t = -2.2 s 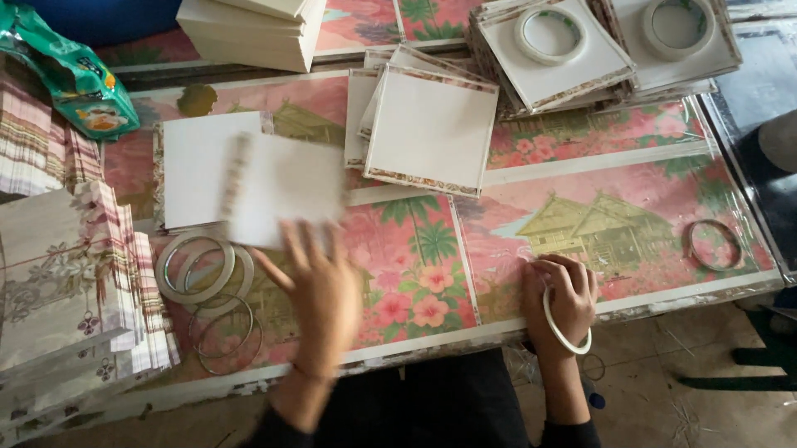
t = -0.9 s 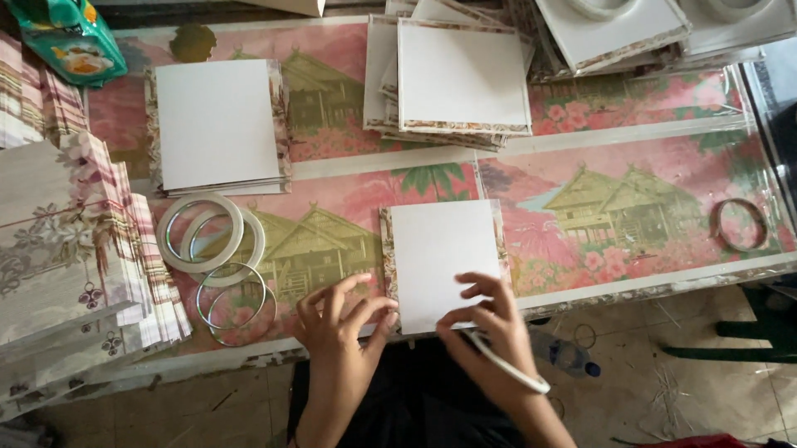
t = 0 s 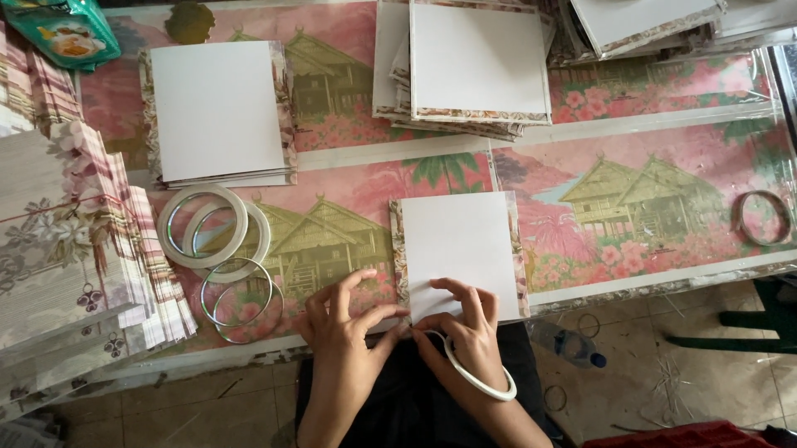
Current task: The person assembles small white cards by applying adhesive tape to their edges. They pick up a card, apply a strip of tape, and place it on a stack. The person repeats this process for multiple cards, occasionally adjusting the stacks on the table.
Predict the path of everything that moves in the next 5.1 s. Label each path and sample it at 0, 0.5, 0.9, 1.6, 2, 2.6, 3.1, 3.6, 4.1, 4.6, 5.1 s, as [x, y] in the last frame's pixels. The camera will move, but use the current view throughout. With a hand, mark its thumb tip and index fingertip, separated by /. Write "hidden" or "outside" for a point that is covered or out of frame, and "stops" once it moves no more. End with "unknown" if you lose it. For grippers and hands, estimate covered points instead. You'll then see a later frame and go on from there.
white card with patterned edges: [458, 259] [458, 259] [455, 257] [444, 232] [457, 237] [453, 234] stops
thin white tape roll: [479, 368] [606, 351] [591, 343] [494, 363] [494, 375] [501, 378] [504, 349] [511, 362] [511, 349] [508, 338] [559, 307]
left hand: [406, 326]/[406, 316] [406, 327]/[403, 319] [405, 327]/[401, 320] [441, 308]/[422, 284] [411, 274]/[372, 210] [425, 317]/[422, 297] [424, 316]/[422, 300] [428, 317]/[427, 311] [430, 319]/[428, 311] [439, 315]/[430, 311] [432, 317]/[428, 314]
right hand: [415, 331]/[419, 330] [536, 316]/[543, 313] [529, 308]/[535, 308] [441, 331]/[444, 318] [441, 330]/[433, 324] [447, 342]/[442, 324] [448, 315]/[450, 311] [451, 332]/[452, 331] [455, 316]/[456, 312] [451, 311]/[454, 309] [489, 292]/[491, 280]

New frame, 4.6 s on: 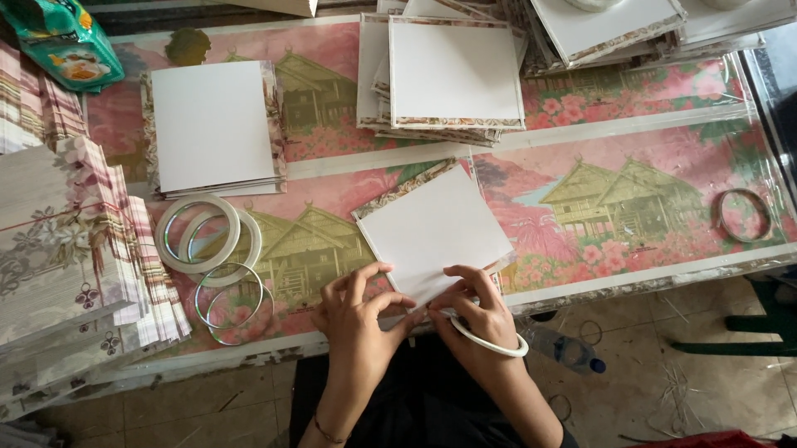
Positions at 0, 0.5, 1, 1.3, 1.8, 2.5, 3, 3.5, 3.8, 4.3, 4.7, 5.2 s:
white card with patterned edges: [433, 236] [430, 235] [435, 236] [434, 236] [417, 242] [420, 241] [422, 240] [359, 219] [375, 220] [435, 269] stops
thin white tape roll: [488, 335] [536, 303] [577, 269] [568, 277] [468, 347] [475, 349] [477, 331] [600, 262] [540, 351] [557, 358] [551, 350] [553, 353]
left hand: [422, 314]/[414, 311] [416, 317]/[412, 313] [416, 320]/[413, 314] [415, 319]/[409, 309] [395, 294]/[373, 273] [401, 322]/[390, 297] [404, 323]/[392, 299] [407, 322]/[392, 303] [397, 312]/[394, 287] [387, 319]/[385, 314] [385, 332]/[383, 327] [392, 336]/[380, 335]
right hand: [434, 310]/[436, 307] [469, 290]/[471, 278] [518, 255]/[525, 252] [516, 258]/[522, 255] [418, 328]/[422, 324] [420, 323]/[424, 320] [421, 312]/[426, 309] [537, 239]/[544, 239] [468, 364]/[473, 366] [487, 341]/[495, 343] [492, 322]/[497, 324] [495, 325]/[501, 326]

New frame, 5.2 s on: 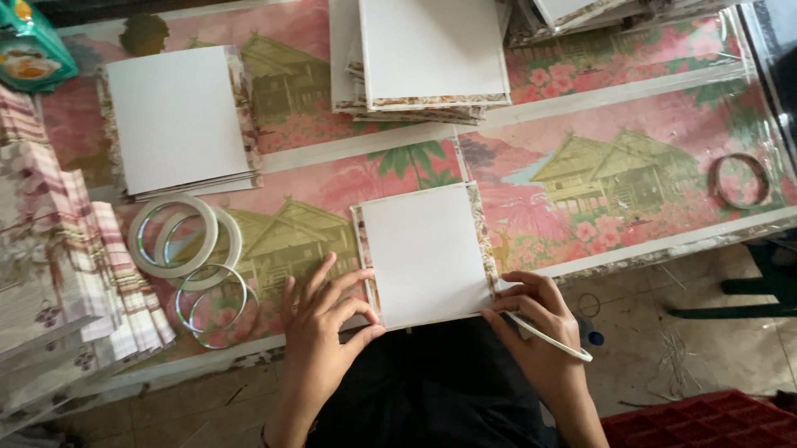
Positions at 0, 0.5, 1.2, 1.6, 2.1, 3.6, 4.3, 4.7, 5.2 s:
white card with patterned edges: [423, 255] [425, 256] [430, 243] [430, 238] [426, 210] [428, 210] [430, 208] [425, 213] [424, 218]
thin white tape roll: [548, 336] [566, 329] [534, 344] [501, 352] [464, 303] [458, 303] [451, 302] [473, 326] [494, 358]
left hand: [383, 329]/[370, 328] [382, 329]/[366, 329] [362, 288]/[349, 275] [431, 309]/[422, 290] [362, 270]/[381, 255] [370, 279]/[383, 267] [374, 276]/[391, 248] [383, 282]/[392, 247] [395, 286]/[390, 277]
right hand: [488, 311]/[495, 311] [510, 300]/[514, 304] [485, 315]/[489, 318] [451, 322]/[456, 320] [386, 282]/[404, 284] [387, 283]/[401, 281] [389, 280]/[399, 281] [417, 305]/[402, 291] [419, 323]/[419, 310]

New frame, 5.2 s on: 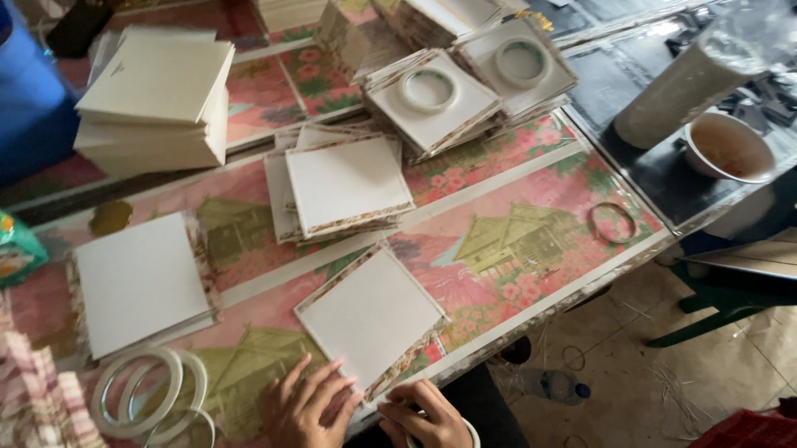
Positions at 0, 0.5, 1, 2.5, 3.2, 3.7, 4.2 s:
white card with patterned edges: [371, 319] [372, 317] [371, 319] [368, 317] [349, 319] [349, 313] [351, 331]
thin white tape roll: [456, 436] outside [440, 411] [497, 318] [463, 369] [482, 378] [495, 400]
left hand: [357, 389]/[351, 382] [359, 394]/[348, 378] [361, 403]/[350, 398] [368, 405]/[347, 397] [385, 378]/[368, 338] [411, 358]/[395, 325] [426, 373]/[388, 322]
right hand: [382, 420]/[380, 407] [383, 427]/[376, 403] [382, 391]/[387, 388] [447, 321]/[451, 317] [429, 346]/[431, 351] [436, 350]/[436, 349] [442, 367]/[440, 366]

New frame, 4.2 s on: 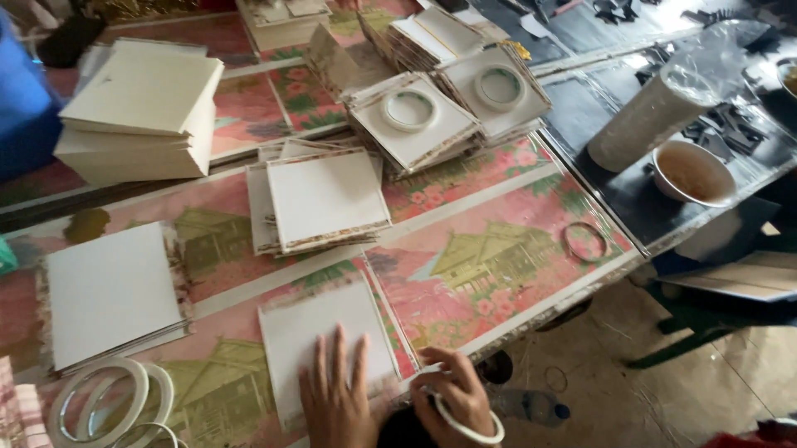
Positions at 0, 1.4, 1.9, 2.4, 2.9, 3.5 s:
white card with patterned edges: [329, 348] [328, 208] stops
white card with patterned edges: [112, 295] [302, 354] [347, 358] [352, 356] [349, 355] [358, 355]
thin white tape roll: [468, 419] [484, 341] [402, 444] outside [431, 432] [488, 395]
left hand: [403, 392]/[365, 339] [409, 390]/[371, 344] [320, 418]/[312, 385] [312, 433]/[308, 420] [324, 439]/[311, 419] [324, 444]/[311, 423]
right hand: [417, 386]/[415, 384] [449, 302]/[446, 300] [351, 425]/[344, 421] [330, 444]/[328, 440] [372, 415]/[372, 403] [433, 381]/[441, 383]

